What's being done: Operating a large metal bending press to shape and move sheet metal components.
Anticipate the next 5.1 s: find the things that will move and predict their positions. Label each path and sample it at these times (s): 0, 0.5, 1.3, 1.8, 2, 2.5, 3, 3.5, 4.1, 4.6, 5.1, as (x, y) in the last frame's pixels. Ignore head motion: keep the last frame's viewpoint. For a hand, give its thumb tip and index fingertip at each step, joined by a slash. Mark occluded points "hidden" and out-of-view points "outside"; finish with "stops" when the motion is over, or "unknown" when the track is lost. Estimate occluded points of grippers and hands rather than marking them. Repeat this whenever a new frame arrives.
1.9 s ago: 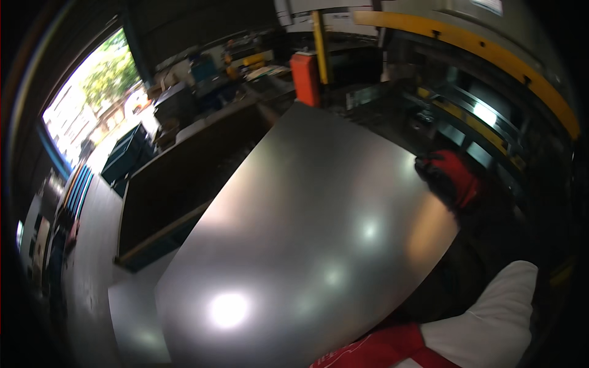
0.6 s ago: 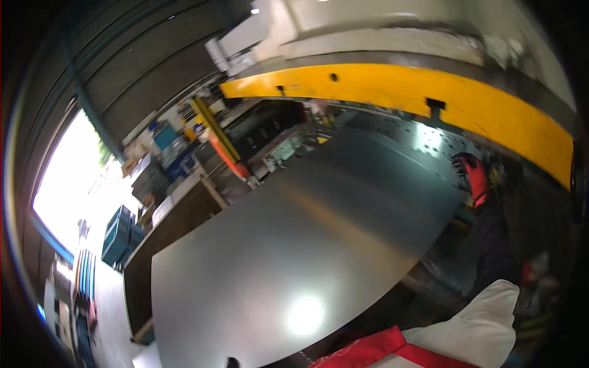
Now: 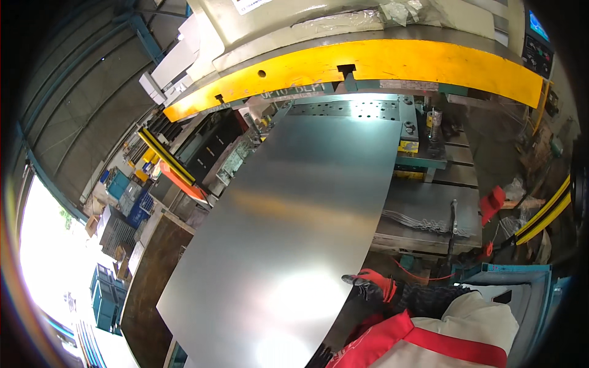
large steel sheet: (290, 225) (293, 226) (318, 205) (316, 214) (303, 221) (316, 219) (313, 219) (310, 219) (309, 226) (303, 235) (303, 231)
orange air blow gun: (490, 248) (490, 248) (490, 248) (502, 256) (490, 254) (486, 228) (412, 131) (409, 118) (421, 109) (421, 111) (401, 116)
left hand: outside outside (299, 337)/(283, 328) outside outside outside outside outside outside outside outside
right hand: (357, 289)/(348, 281) (376, 276)/(369, 267) (458, 252)/(456, 252) (494, 253)/(497, 251) (485, 254)/(492, 250) (480, 235)/(486, 219) (412, 144)/(412, 131) (408, 127)/(414, 128) (415, 119)/(414, 119) (421, 105)/(415, 105) (399, 123)/(400, 124)

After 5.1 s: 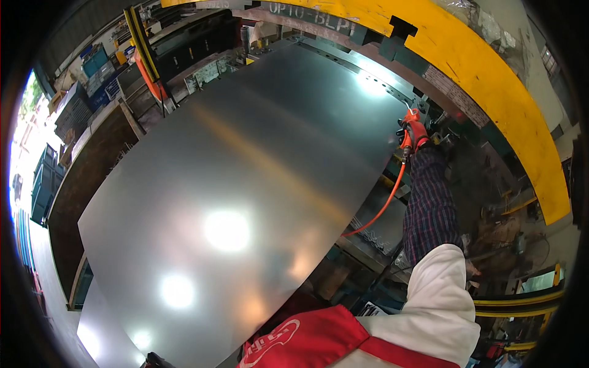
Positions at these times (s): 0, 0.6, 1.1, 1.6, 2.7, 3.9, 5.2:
large steel sheet: (239, 179) (244, 175) (260, 157) (273, 145) (249, 176) (254, 171) (253, 168)
orange air blow gun: (411, 117) (413, 130) (401, 300) (428, 293) (419, 296) stops
left hand: (157, 362)/(170, 367) (153, 362)/(164, 364) (167, 299)/(171, 298) (233, 292)/(233, 290) (147, 342)/(149, 338) (148, 335)/(150, 327) (152, 343)/(156, 336)
right hand: (402, 121)/(402, 123) (410, 136)/(404, 135) (394, 295)/(399, 292) (427, 288)/(429, 287) (305, 252)/(303, 243) (331, 221)/(330, 222) (328, 222)/(330, 222)

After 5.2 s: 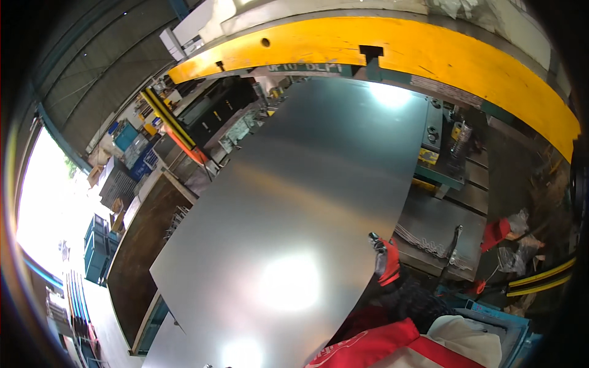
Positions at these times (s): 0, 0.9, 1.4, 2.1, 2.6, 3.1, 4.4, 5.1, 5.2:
large steel sheet: (299, 207) (292, 215) (284, 221) (279, 231) (293, 218) (292, 214) (286, 211) hidden hidden
silver magnetic pickup tool: (453, 252) (453, 252) (453, 252) (453, 252) (453, 251) (452, 216) (454, 180) (514, 251) (524, 288)
steel blank with wavy edge: hidden hidden hidden hidden (361, 104) (361, 104) (384, 146) (437, 213) (455, 241)
left hand: outside/(227, 367) outside/(228, 362) outside/(232, 363) (215, 367)/(223, 366) (212, 367)/outside outside outside unknown
right hand: (376, 238)/(378, 238) (381, 257)/(380, 257) (383, 261)/(382, 263) (379, 244)/(376, 238) (442, 265)/(450, 265) (444, 246)/(444, 242) (439, 198)/(436, 197) (493, 272)/(489, 263) (503, 308)/(503, 297)

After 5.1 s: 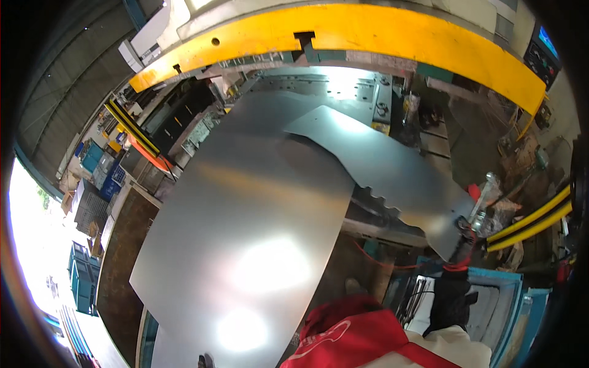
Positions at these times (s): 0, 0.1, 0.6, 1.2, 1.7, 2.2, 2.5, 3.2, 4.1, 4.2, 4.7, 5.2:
large steel sheet: hidden hidden hidden (255, 202) (258, 200) (255, 205) (250, 206) (273, 181) (268, 177) (266, 176) (263, 185) (260, 200)
silver magnetic pickup tool: (482, 202) (504, 234) (530, 302) (463, 191) (398, 205) (373, 210) (354, 186) (374, 160) (397, 178) (404, 196) (391, 219) (392, 215)
steel blank with wavy edge: (387, 170) (408, 190) (452, 278) (409, 193) stops
right hand: (465, 227)/(459, 218) (485, 259)/(482, 249) (499, 323)/(497, 317) (452, 215)/(447, 212) (415, 232)/(416, 224) (366, 245)/(370, 235) (333, 231)/(335, 229) (357, 199)/(358, 198) (381, 212)/(382, 204) (389, 227)/(393, 220) (378, 246)/(381, 239) (379, 240)/(382, 235)

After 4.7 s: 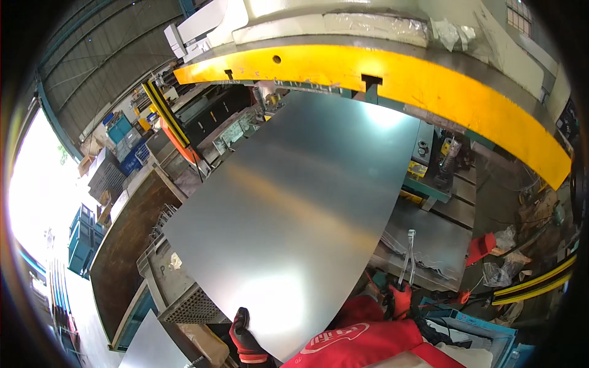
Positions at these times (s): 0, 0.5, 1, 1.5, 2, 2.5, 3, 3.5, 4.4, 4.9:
large steel sheet: (294, 207) (288, 221) (298, 217) (285, 215) (283, 217) (284, 213) (280, 216) (288, 225) (291, 213) (291, 212)
silver magnetic pickup tool: (408, 260) (409, 257) (401, 190) (410, 179) (419, 162) (451, 206) (477, 231) hidden (484, 236) (368, 167)
steel blank with wavy edge: hidden hidden (358, 112) (358, 112) (362, 117) (386, 159) (410, 194) (464, 311) (439, 221) (439, 221)
left hand: (240, 317)/(250, 308) (241, 315)/(254, 310) (239, 316)/(246, 307) (225, 329)/(234, 338) (228, 331)/(238, 341) (236, 333)/(236, 325) (233, 335)/(233, 326) (231, 325)/(238, 318) (222, 332)/(223, 323) (227, 331)/(230, 328)
right hand: (390, 284)/(394, 278) (392, 278)/(395, 274) (381, 220)/(382, 217) (410, 208)/(412, 207) (424, 189)/(426, 187) (437, 216)/(436, 209) (465, 253)/(459, 241) outside/(488, 360) (471, 255)/(473, 257) (395, 180)/(387, 163)

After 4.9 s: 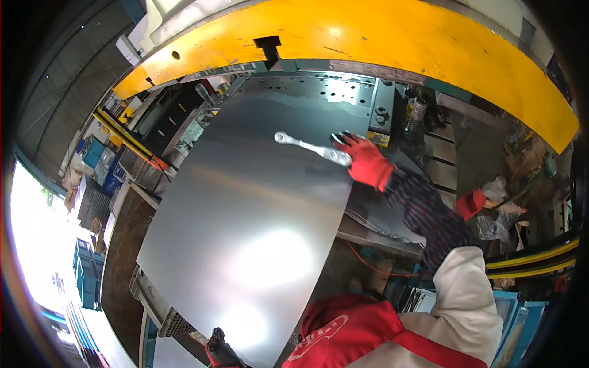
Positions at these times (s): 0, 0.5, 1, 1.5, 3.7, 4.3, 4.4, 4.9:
large steel sheet: (253, 207) (253, 205) (250, 212) (258, 200) (251, 195) (247, 187) (234, 194) (255, 199)
silver magnetic pickup tool: (318, 150) (332, 205) (346, 202) (365, 159) (393, 254) (362, 154) (341, 177) (373, 127)
left hand: (217, 336)/(220, 332) (219, 339)/(223, 335) (219, 337)/(220, 332) (230, 302)/(232, 293) (251, 260)/(259, 248) (223, 268)/(225, 257) (213, 278)/(217, 270) (225, 284)/(229, 278)
right hand: (352, 159)/(338, 141) (369, 216)/(355, 207) (336, 237)/(340, 231) (356, 190)/(354, 191) (372, 276)/(373, 278) (344, 199)/(342, 197) (336, 216)/(336, 215) (374, 151)/(378, 148)

